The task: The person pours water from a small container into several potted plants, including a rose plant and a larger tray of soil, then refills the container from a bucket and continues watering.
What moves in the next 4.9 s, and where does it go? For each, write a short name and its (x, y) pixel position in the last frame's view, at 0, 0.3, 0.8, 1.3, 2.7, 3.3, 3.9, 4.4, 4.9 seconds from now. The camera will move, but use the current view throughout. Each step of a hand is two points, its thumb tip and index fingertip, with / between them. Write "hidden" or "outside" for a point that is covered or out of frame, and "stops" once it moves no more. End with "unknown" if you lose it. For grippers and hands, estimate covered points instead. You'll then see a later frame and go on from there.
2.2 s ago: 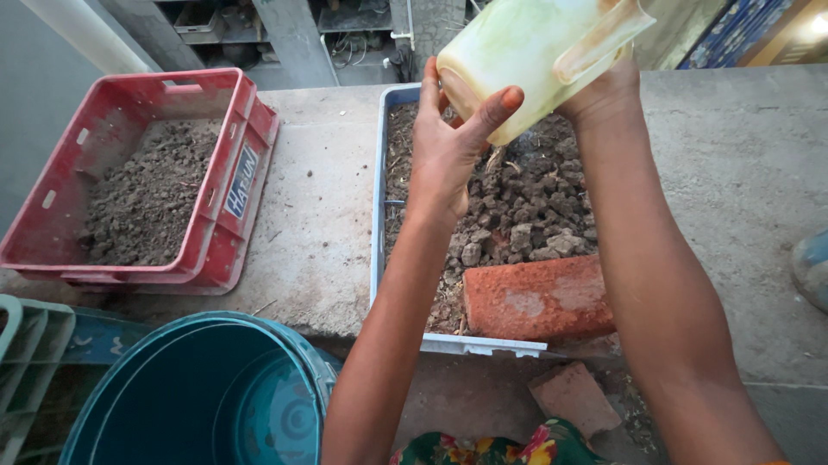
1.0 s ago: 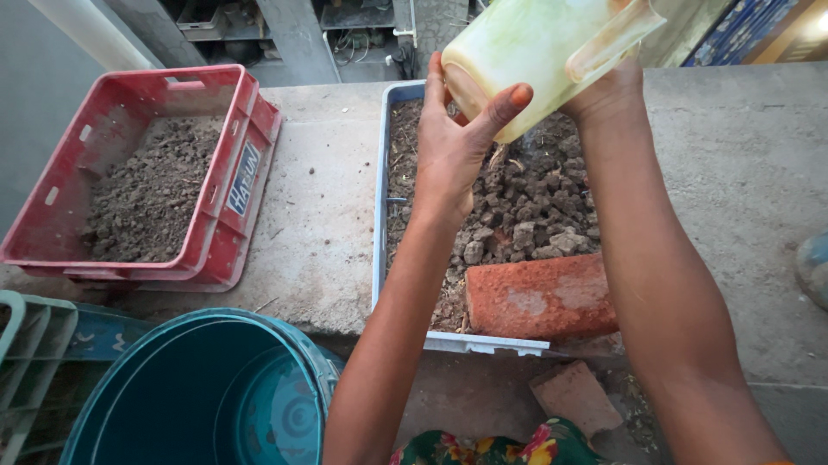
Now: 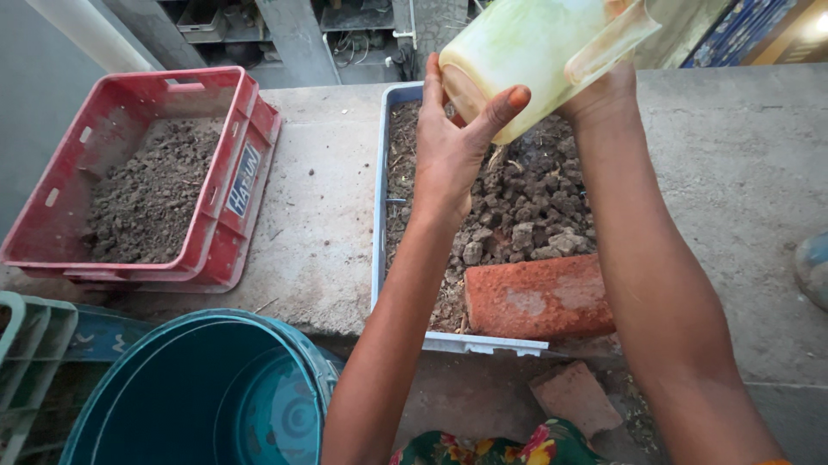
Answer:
pale plastic mug: (537, 54) (537, 55) (538, 55) (538, 54) (538, 54) (537, 55) (534, 43) (544, 39) (545, 39)
left hand: (527, 99)/(434, 56) (527, 100)/(433, 56) (526, 102)/(432, 56) (527, 99)/(433, 54) (528, 102)/(430, 55) (532, 95)/(429, 55) (528, 91)/(432, 49) (541, 90)/(433, 47) (544, 95)/(431, 43)
right hand: outside outside outside outside (602, 7)/outside outside outside outside (624, 2)/outside

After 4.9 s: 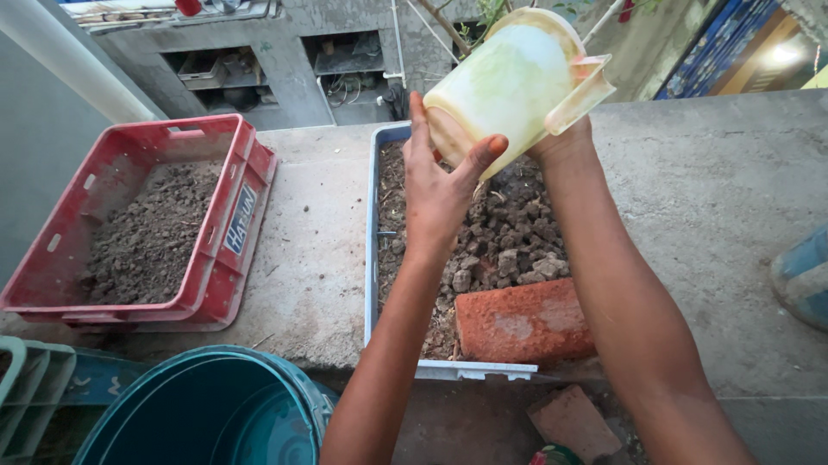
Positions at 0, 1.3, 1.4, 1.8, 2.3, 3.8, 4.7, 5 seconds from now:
pale plastic mug: (510, 92) (513, 90) (514, 89) (516, 90) (520, 91) (519, 86) (523, 109) (511, 133)
left hand: (506, 143)/(410, 98) (521, 160)/(409, 90) (522, 159)/(409, 88) (525, 161)/(410, 87) (527, 166)/(411, 87) (528, 157)/(413, 80) (532, 179)/(418, 114) (515, 214)/(427, 154)
right hand: (578, 57)/(526, 41) (565, 52)/(530, 34) (569, 55)/(531, 36) (561, 52)/(526, 35) (564, 51)/(528, 34) (547, 56)/(513, 45) (558, 75)/(528, 64) (553, 92)/(521, 84)

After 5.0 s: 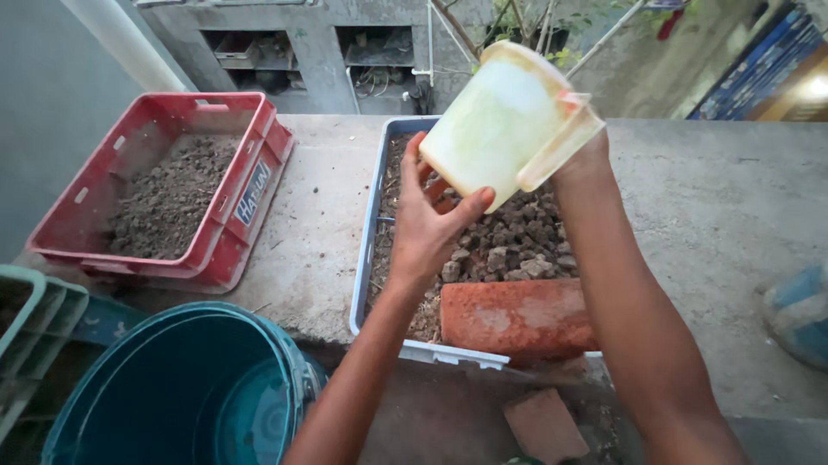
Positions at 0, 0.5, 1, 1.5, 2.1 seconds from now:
pale plastic mug: (505, 124) (412, 172) (167, 316) (107, 425) (195, 444)
left hand: (491, 194)/(422, 134) (376, 255)/(343, 192) (107, 399)/(174, 312) outside/(77, 395) (157, 460)/(160, 442)
right hand: (552, 90)/(524, 80) (499, 123)/(498, 97) (210, 274)/(205, 265) (85, 449)/(98, 421) (185, 450)/(178, 439)

